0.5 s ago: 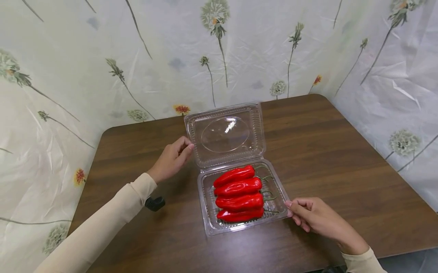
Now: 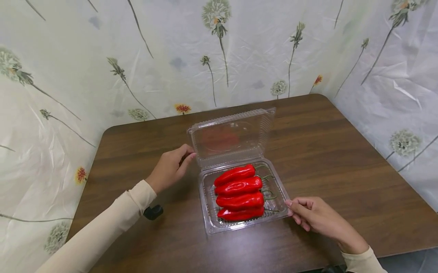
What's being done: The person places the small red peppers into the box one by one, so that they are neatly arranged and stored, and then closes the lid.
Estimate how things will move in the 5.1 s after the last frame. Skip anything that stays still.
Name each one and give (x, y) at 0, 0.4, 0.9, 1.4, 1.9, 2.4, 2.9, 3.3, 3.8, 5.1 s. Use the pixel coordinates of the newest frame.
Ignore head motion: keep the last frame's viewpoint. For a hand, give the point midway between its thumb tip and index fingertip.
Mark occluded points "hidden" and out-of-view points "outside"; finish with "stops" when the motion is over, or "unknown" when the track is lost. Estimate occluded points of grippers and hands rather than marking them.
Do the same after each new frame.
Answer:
clear plastic clamshell box lid: (229, 136) (240, 151) (244, 179) (243, 186) (244, 186) (242, 187) stops
left hand: (205, 156) (206, 169) (208, 184) (206, 186) (205, 186) (207, 189) (183, 174) (213, 223) (217, 228) (217, 227)

